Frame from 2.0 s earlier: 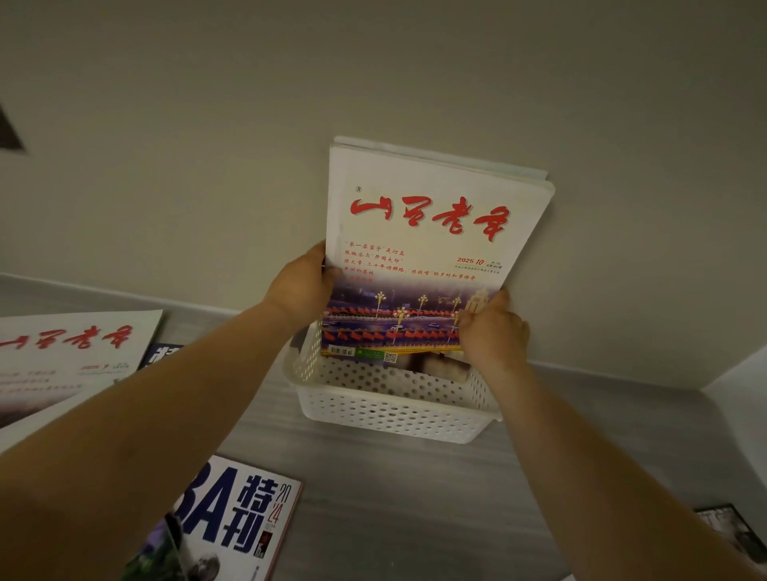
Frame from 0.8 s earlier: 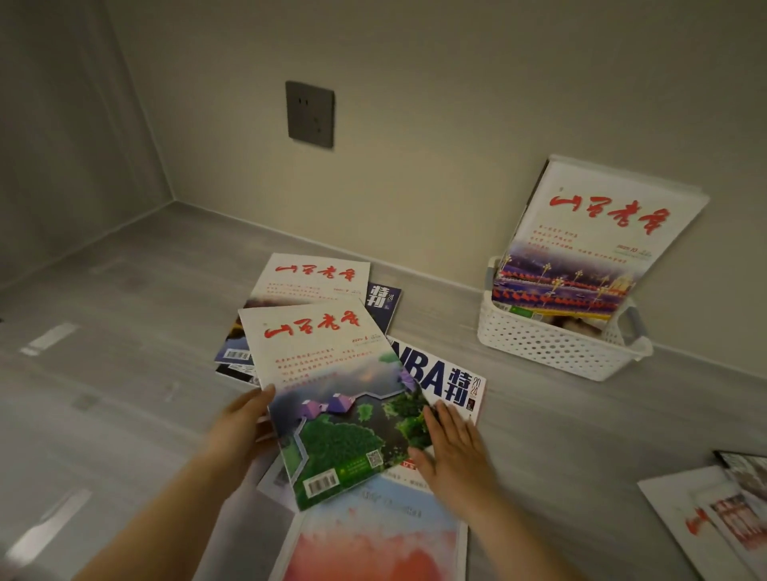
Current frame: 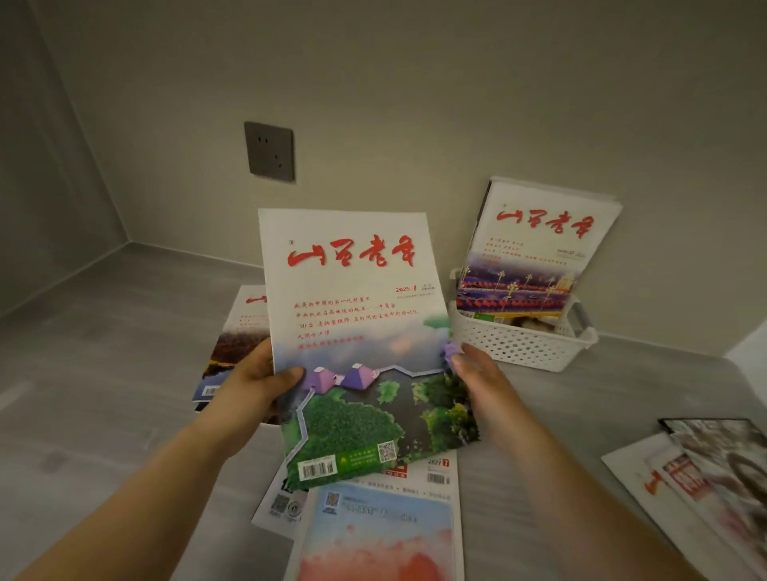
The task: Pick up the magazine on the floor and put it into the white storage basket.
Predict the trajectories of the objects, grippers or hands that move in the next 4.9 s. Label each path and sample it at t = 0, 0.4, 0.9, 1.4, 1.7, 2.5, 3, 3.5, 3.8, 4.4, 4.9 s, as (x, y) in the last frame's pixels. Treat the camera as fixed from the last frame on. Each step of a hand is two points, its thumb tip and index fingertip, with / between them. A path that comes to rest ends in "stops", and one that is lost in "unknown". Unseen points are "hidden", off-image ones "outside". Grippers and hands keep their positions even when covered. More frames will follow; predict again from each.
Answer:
white magazine with green garden cover: (363, 345) (465, 316) (547, 212) (519, 254) (516, 267) (584, 250) stops
Special Focus magazine with blue and red sunset cover: (379, 533) (379, 533) (379, 533) (379, 533) (379, 533) (379, 533) (379, 533) (372, 557) (382, 545) (519, 324) (553, 236)
left hand: (299, 368)/(309, 340) (405, 327)/(419, 312) (491, 216)/(492, 206) (472, 251)/(473, 243) (463, 260)/(460, 252) (458, 274)/(444, 256) (300, 506)/(277, 483) (319, 508)/(307, 475) (330, 483)/(351, 470) (441, 297)/(445, 284) (493, 225)/(491, 220)
right hand: (441, 353)/(441, 341) (542, 338)/(529, 321) (616, 240)/(610, 236) (574, 276)/(569, 278) (565, 292)/(562, 292) (570, 285)/(594, 268) (412, 469)/(427, 415) (403, 491)/(425, 428) (430, 471)/(464, 417) (551, 341)/(545, 332) (585, 250)/(580, 245)

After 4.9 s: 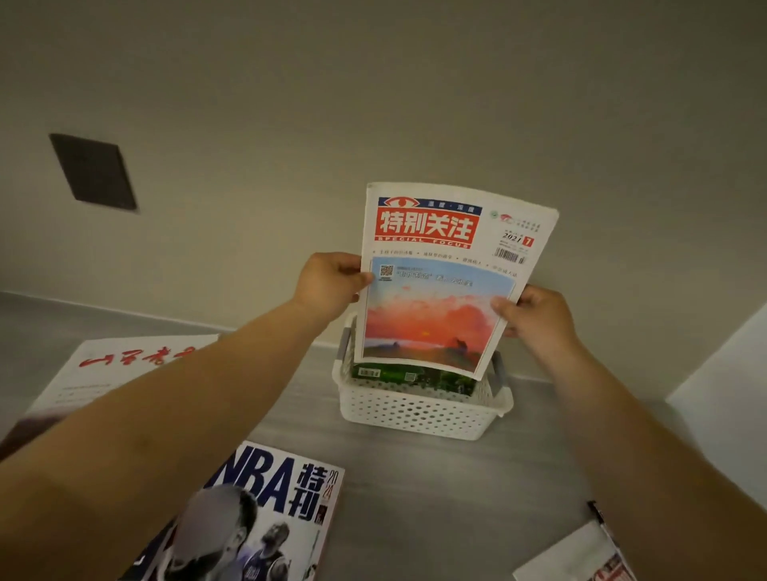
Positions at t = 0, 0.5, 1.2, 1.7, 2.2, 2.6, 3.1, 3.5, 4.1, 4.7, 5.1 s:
Special Focus magazine with blue and red sunset cover: (441, 287) (427, 320) (423, 317) (420, 325) (420, 325) (420, 325) (420, 325) hidden hidden hidden hidden
white NBA magazine: (246, 527) (246, 527) (246, 527) (246, 527) (260, 555) (294, 574) (350, 517) (400, 355) (445, 296) (433, 314) (436, 312)
left hand: (372, 269)/(373, 261) (364, 304)/(364, 298) (367, 303)/(352, 285) outside/(114, 566) outside outside outside (271, 406)/(281, 380) (367, 309)/(371, 301) (366, 318)/(356, 288) (366, 310)/(375, 276)
right hand: (491, 300)/(487, 291) (467, 331)/(466, 323) (469, 331)/(487, 319) (339, 506)/(353, 463) outside outside outside (467, 423)/(472, 411) (503, 321)/(503, 313) (489, 330)/(486, 327) (487, 322)/(489, 305)

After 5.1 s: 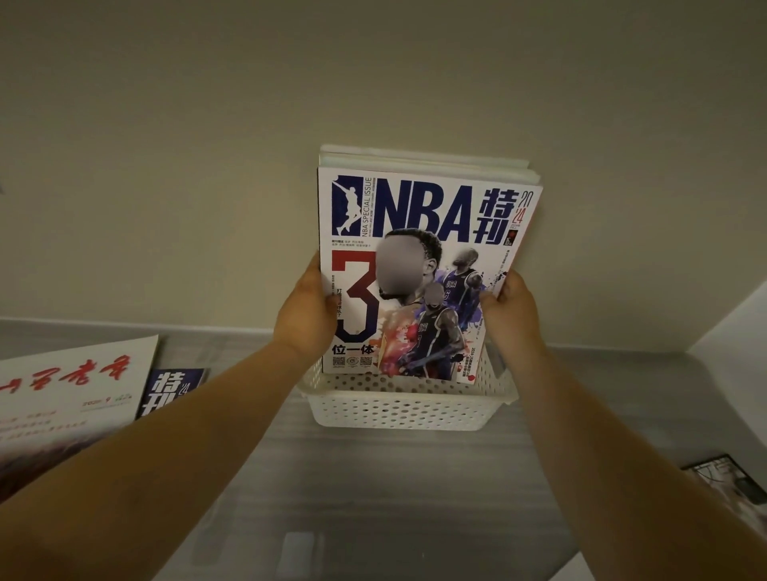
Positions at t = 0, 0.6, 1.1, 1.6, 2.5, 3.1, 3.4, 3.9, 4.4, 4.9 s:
white magazine with autumn forest cover: (58, 405) (58, 405) (58, 405) (54, 456) outside (291, 344) (393, 296) (437, 244) (417, 285) (415, 283)
left hand: (329, 289)/(336, 244) (303, 320)/(291, 286) outside outside outside (48, 497)/(79, 473) (224, 359)/(237, 310) (313, 272)/(325, 256) (319, 312)/(317, 303) (323, 296)/(324, 272)
right hand: (483, 288)/(484, 266) (486, 311)/(515, 285) (217, 534)/(247, 464) (193, 558)/(234, 484) (184, 501)/(222, 467) (356, 429)/(345, 407) (449, 357)/(450, 335) (479, 279)/(482, 255) (465, 311)/(472, 292) (481, 314)/(493, 291)

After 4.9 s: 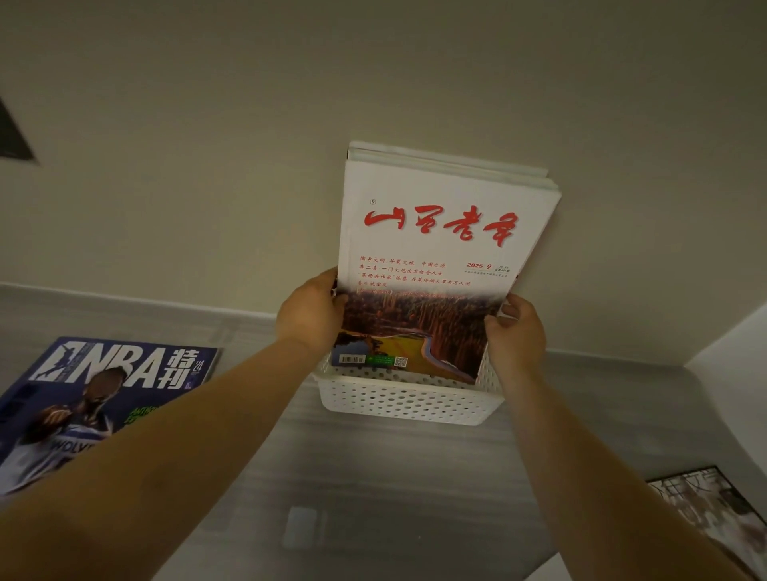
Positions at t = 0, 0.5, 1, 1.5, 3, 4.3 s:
dark blue NBA magazine: (81, 407) (81, 407) (81, 407) (62, 466) (214, 410) (438, 282)
left hand: (341, 287)/(342, 263) (103, 477)/(116, 455) outside outside outside (343, 312)/(338, 314)
right hand: (490, 314)/(503, 294) (360, 477)/(356, 445) (257, 528)/(280, 473) (254, 527)/(279, 471) (298, 475)/(289, 444) (490, 329)/(491, 313)

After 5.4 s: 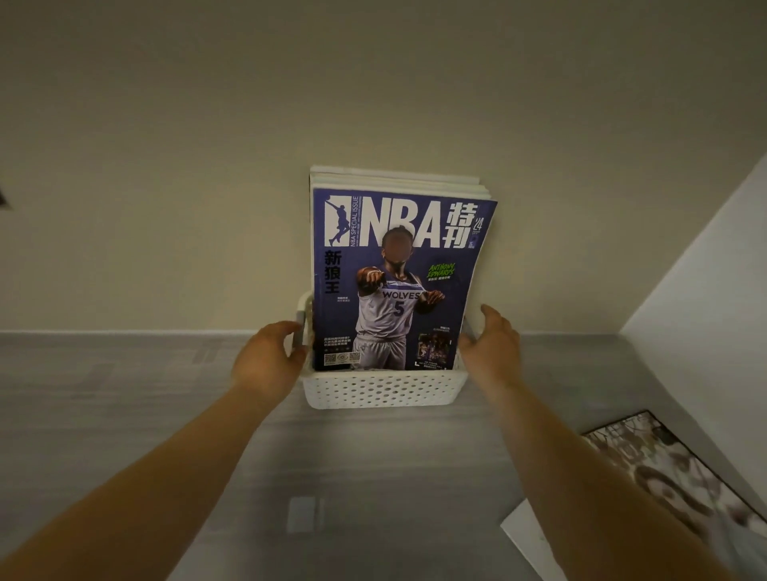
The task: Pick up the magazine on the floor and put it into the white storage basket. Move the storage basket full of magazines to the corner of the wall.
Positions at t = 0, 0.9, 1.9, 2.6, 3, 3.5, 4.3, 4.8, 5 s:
black-bordered magazine with girl and chains cover: (671, 485) (671, 485) (676, 509) (619, 440) (486, 369) (400, 244) (379, 295) stops
left hand: (301, 338)/(297, 319) outside/(545, 571) (683, 515)/(690, 513) (665, 470)/(704, 469) (458, 402)/(489, 398) (330, 260)/(342, 245) (318, 300)/(308, 278) (332, 326)/(315, 307) (375, 390)/(369, 370)
right hand: (461, 332)/(481, 302) outside/(729, 546) outside/(718, 571) (752, 490)/outside (567, 426)/(570, 431) (462, 293)/(452, 280) (430, 312)/(431, 317) (473, 321)/(470, 308) (564, 400)/(554, 383)

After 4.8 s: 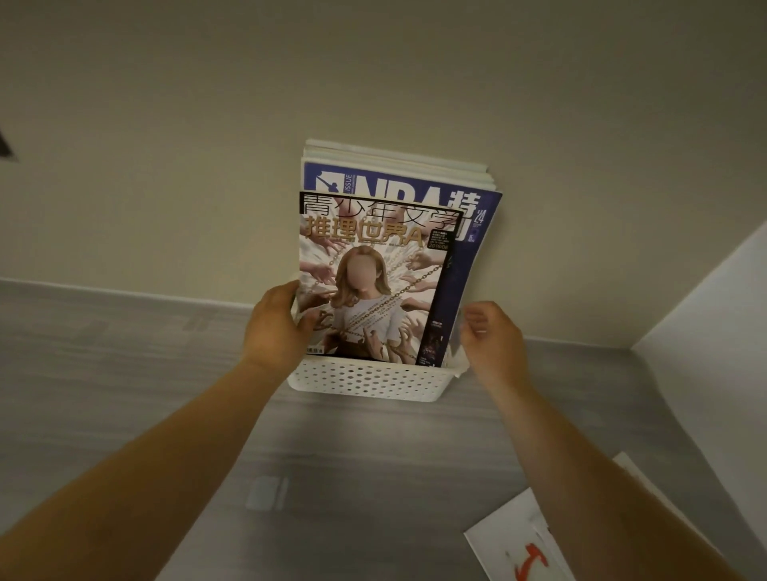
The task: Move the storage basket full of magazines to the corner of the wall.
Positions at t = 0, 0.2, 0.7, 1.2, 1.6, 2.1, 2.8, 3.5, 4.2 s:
Special Focus magazine with pink field cover: (589, 554) (589, 554) (589, 554) outside outside (610, 507) (428, 240) (381, 284) (385, 284)
left hand: (315, 308)/(302, 287) (346, 380)/(345, 358) outside/(524, 522) outside/(629, 551) outside (589, 541)/(606, 503) (325, 242)/(327, 214) (311, 281)/(311, 276) (328, 268)/(316, 243)
right hand: (463, 320)/(463, 306) (550, 415)/(543, 396) outside outside/(745, 575) outside/(746, 577) (714, 544)/(695, 504) (492, 301)/(484, 297) (435, 312)/(433, 311) (440, 295)/(450, 269)

